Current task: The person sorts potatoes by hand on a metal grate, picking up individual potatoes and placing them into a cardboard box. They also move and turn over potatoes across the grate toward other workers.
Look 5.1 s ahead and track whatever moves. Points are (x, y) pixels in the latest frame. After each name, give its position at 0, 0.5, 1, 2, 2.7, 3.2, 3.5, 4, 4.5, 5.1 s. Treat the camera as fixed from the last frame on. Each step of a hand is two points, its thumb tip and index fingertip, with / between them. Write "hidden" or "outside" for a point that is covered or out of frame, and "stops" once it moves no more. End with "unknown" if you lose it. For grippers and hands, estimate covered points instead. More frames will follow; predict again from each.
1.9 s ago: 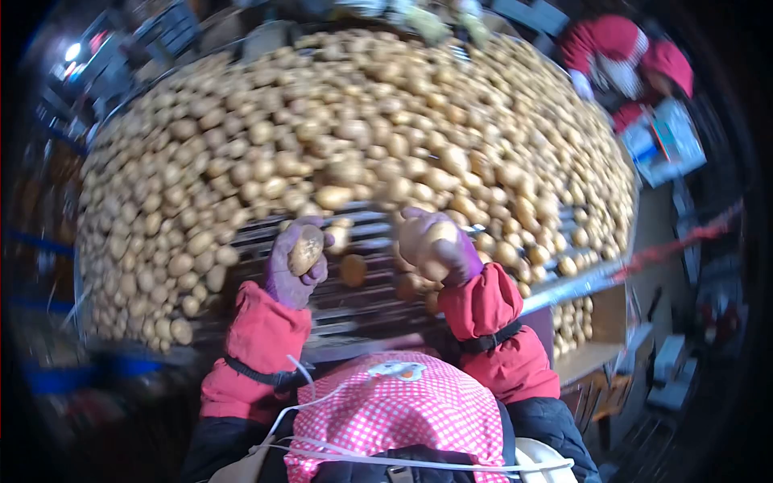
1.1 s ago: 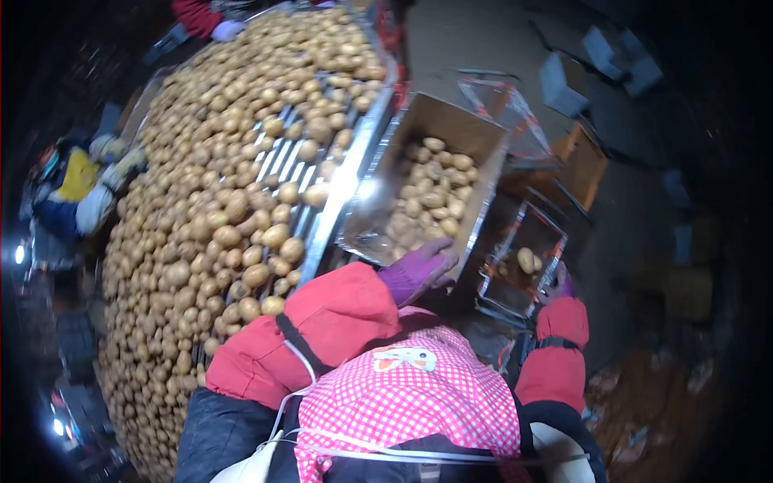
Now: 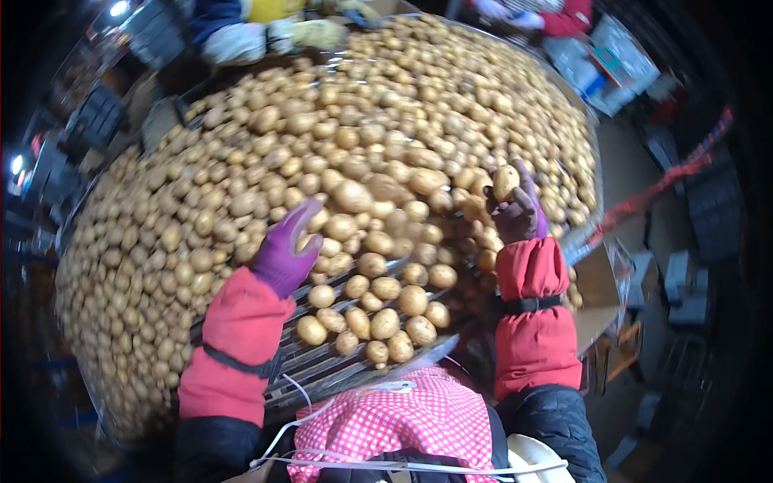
yellow oval potato: (506, 182) (572, 382) hidden hidden hidden hidden hidden hidden hidden hidden
large round potato: hidden (379, 202) (517, 293) (567, 390) hidden hidden hidden hidden hidden hidden
pair of tan potatoes: hidden hidden hidden hidden (442, 167) (482, 181) (536, 276) (562, 400) hidden hidden
large round potato: hidden hidden hidden hidden (354, 249) (355, 232) (413, 253) (556, 339) (584, 400) hidden
left hand: (319, 243)/(316, 203) (384, 202)/(383, 176) (515, 260)/(532, 267) (369, 235)/(355, 205) (314, 290)/(309, 253) (369, 253)/(353, 214) (426, 274)/(414, 229) (563, 319)/(561, 327) (570, 360)/(568, 353) (292, 282)/(296, 264)
right hand: (517, 193)/(513, 162) (584, 380)/(577, 370) (643, 353)/(637, 340) (589, 391)/(581, 385) (438, 178)/(441, 153) (484, 197)/(484, 168) (552, 268)/(540, 248) (576, 404)/(585, 404) (593, 398)/(584, 388) (572, 294)/(565, 295)

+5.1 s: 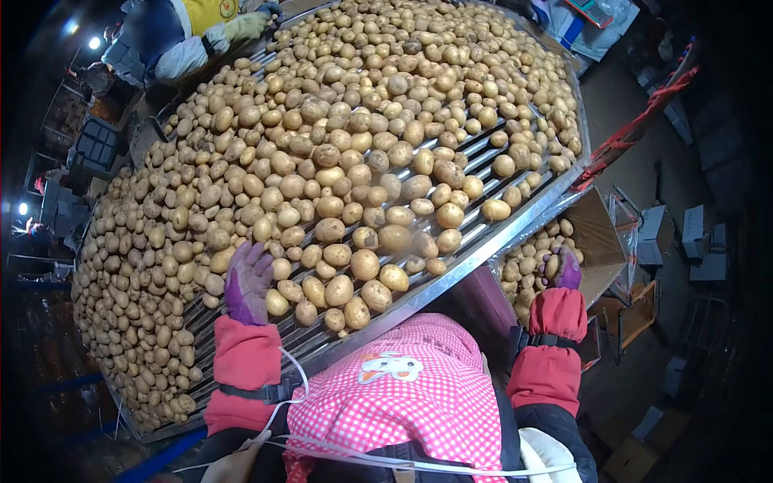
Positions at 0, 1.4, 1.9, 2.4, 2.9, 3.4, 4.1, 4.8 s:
round tan potato: hidden (416, 220) (554, 263) hidden hidden hidden hidden hidden
pair of tan potatoes: hidden (512, 230) (605, 349) hidden hidden hidden hidden hidden
pale oval potato: hidden hidden hidden hidden (448, 163) (435, 166) (561, 232) (625, 336)
left hand: (240, 256)/(249, 242) (423, 241)/(422, 203) (557, 267)/(550, 266) (425, 288)/(429, 247) (342, 332)/(352, 308) (383, 274)/(389, 249) (443, 175)/(455, 150) (440, 158)/(444, 136)
right hand: (558, 248)/(552, 250) (523, 205)/(518, 191) (620, 341)/(610, 335) (585, 272)/(590, 256) (462, 188)/(442, 154) (442, 161)/(446, 155) (564, 244)/(563, 226) (633, 350)/(624, 325)

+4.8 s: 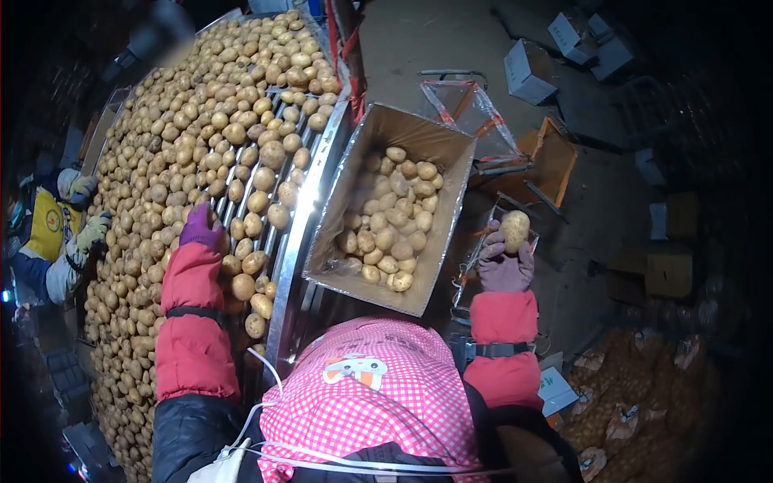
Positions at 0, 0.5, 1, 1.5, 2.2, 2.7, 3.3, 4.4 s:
pale oval potato: (515, 229) (538, 248) hidden hidden hidden hidden hidden hidden
tan oval potato: hidden hidden (189, 247) (243, 254) hidden hidden hidden hidden
brown oval potato: hidden hidden hidden hidden (180, 241) (232, 216) hidden hidden
yellow oval potato: hidden hidden hidden hidden (245, 358) (246, 358) (246, 357) (273, 267)
left hand: (217, 223)/(207, 202) (218, 221)/(208, 198) (197, 257)/(175, 234) (197, 340)/(162, 323) (224, 323)/(205, 297) (242, 369)/(227, 345) (254, 364)/(222, 330) (244, 288)/(248, 268)
right hand: (536, 239)/(504, 217) (556, 253)/(522, 246) (507, 234)/(504, 233) (238, 245)/(235, 238) (181, 237)/(174, 228) (233, 210)/(230, 198) (239, 311)/(229, 283) (393, 173)/(400, 158)

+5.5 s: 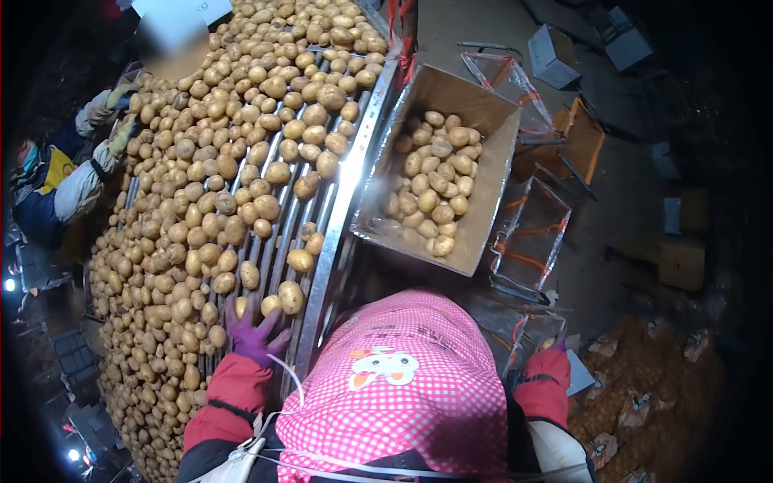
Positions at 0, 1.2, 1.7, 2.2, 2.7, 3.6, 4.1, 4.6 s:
pale oval potato: hidden (348, 142) (437, 171) (460, 185) (523, 223) hidden hidden hidden
round yellow potato: (290, 296) (290, 296) (290, 296) (281, 221) (517, 200) hidden hidden hidden
round tan potato: hidden hidden hidden hidden hidden (337, 78) (533, 210) hidden
tan oblong potato: hidden hidden hidden hidden hidden hidden (215, 197) (194, 319)
left hand: (283, 335)/(274, 312) (238, 298)/(201, 274) (242, 264)/(209, 239) (274, 244)/(256, 212) (391, 195)/(386, 161) (261, 264)/(228, 230) (227, 203)/(210, 166) (177, 323)/(181, 304)
right hand: (560, 325)/(554, 326) (340, 156)/(344, 124) (440, 144)/(430, 149) (459, 152)/(449, 159) (529, 189)/(519, 168) (337, 82)/(338, 62) (547, 196)/(555, 189) (263, 209)/(247, 198)

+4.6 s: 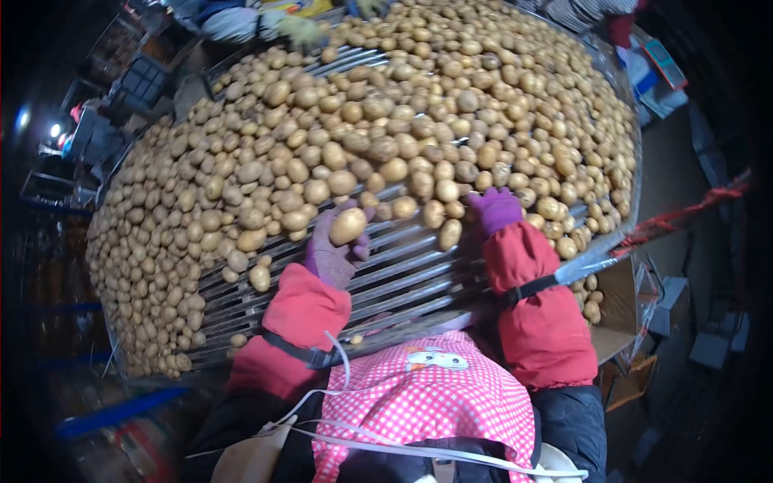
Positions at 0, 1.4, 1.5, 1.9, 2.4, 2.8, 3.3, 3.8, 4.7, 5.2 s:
small tan potato: hidden hidden hidden hidden (534, 135) (496, 151) (501, 215) (499, 304) hidden hidden
smooth oval potato: hidden hidden hidden hidden hidden (377, 162) (329, 197) (491, 255) (587, 416) hidden
left hand: (328, 210)/(349, 201) (361, 205)/(346, 157) (375, 206)/(363, 156) (469, 196)/(473, 169) (380, 173)/(378, 143) (380, 174)/(382, 144) (303, 179)/(338, 167) (494, 220)/(508, 235) (524, 283)/(535, 265) (336, 240)/(328, 214)
right hand: (479, 221)/(476, 199) (476, 218)/(483, 181) (442, 195)/(441, 165) (494, 166)/(494, 146) (540, 144)/(542, 127) (497, 162)/(498, 138) (436, 152)/(431, 135) (503, 275)/(499, 248) (594, 422)/(592, 415) (554, 244)/(558, 221)

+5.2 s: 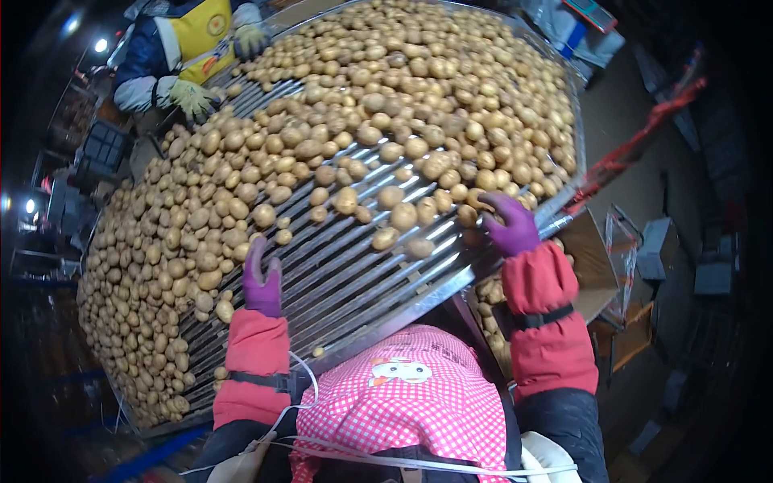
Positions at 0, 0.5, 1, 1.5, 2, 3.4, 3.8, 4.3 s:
blemished oblong potato: (493, 208) (487, 187) (566, 339) hidden hidden hidden hidden hidden
left hand: (275, 263)/(263, 241) (309, 242)/(293, 207) (402, 231)/(408, 200) (333, 232)/(329, 204) (319, 230)/(316, 211) stops
right hand: (484, 218)/(481, 194) (506, 163)/(474, 169) (586, 328)/(574, 323) (572, 269)/(582, 259) (482, 112)/(488, 105) (464, 225)/(473, 176) (463, 152)/(461, 140) (367, 162)/(370, 155)

